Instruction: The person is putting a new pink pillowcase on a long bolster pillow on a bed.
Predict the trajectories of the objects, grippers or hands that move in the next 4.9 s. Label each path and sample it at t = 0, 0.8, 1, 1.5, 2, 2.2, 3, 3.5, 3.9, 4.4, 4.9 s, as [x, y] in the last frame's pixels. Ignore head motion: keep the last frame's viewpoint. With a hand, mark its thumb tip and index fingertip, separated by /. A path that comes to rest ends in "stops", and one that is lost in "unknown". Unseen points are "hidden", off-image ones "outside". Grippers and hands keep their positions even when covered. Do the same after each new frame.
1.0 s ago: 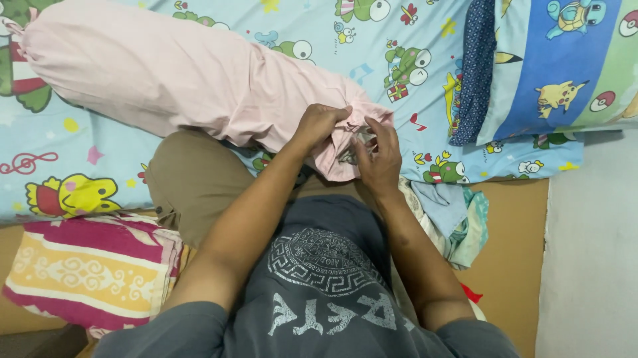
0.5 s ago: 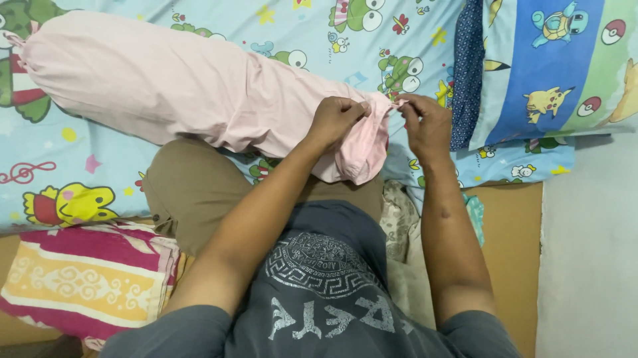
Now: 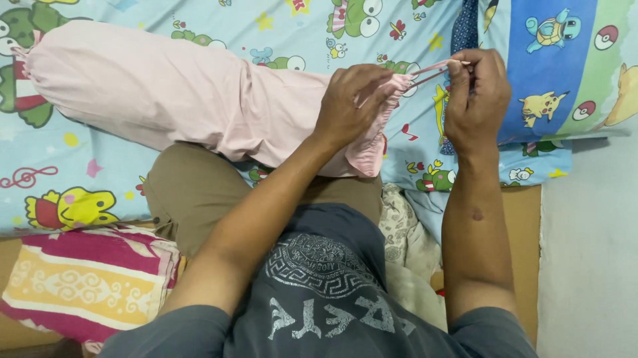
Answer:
long bolster pillow in pink drawstring pillowcase: [206, 96] [197, 98] [202, 99] [212, 107] [214, 100] [212, 100] [217, 102] [220, 103] [215, 104] [209, 97] [211, 97]
left hand: [390, 88]/[387, 74] [394, 80]/[396, 40] [400, 104]/[413, 108] [392, 142]/[393, 145] [372, 139]/[374, 143] [373, 136]/[373, 142] [371, 140]/[378, 128] [372, 137]/[379, 125] [366, 160]/[366, 150] [361, 129]/[353, 132] [359, 117]/[354, 123]
right hand: [454, 60]/[456, 65] [490, 26]/[492, 27] [540, 18]/[537, 15] [584, 11]/[565, 11] [374, 117]/[366, 113] [373, 133]/[380, 140] [391, 118]/[397, 136] [392, 114]/[394, 130] [375, 129]/[374, 137] [385, 120]/[383, 134] [357, 144]/[352, 147]

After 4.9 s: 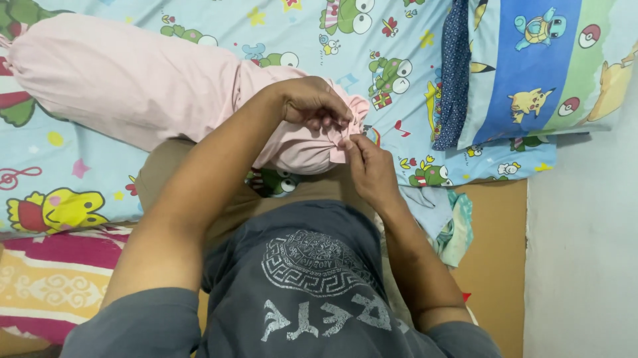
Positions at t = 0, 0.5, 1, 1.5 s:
left hand: [350, 115]/[344, 121] [341, 135]/[338, 127] [344, 141]/[345, 136] [346, 152]/[355, 144]
right hand: [348, 142]/[343, 145] [364, 121]/[361, 122] [360, 131]/[363, 128] [363, 142]/[366, 139]

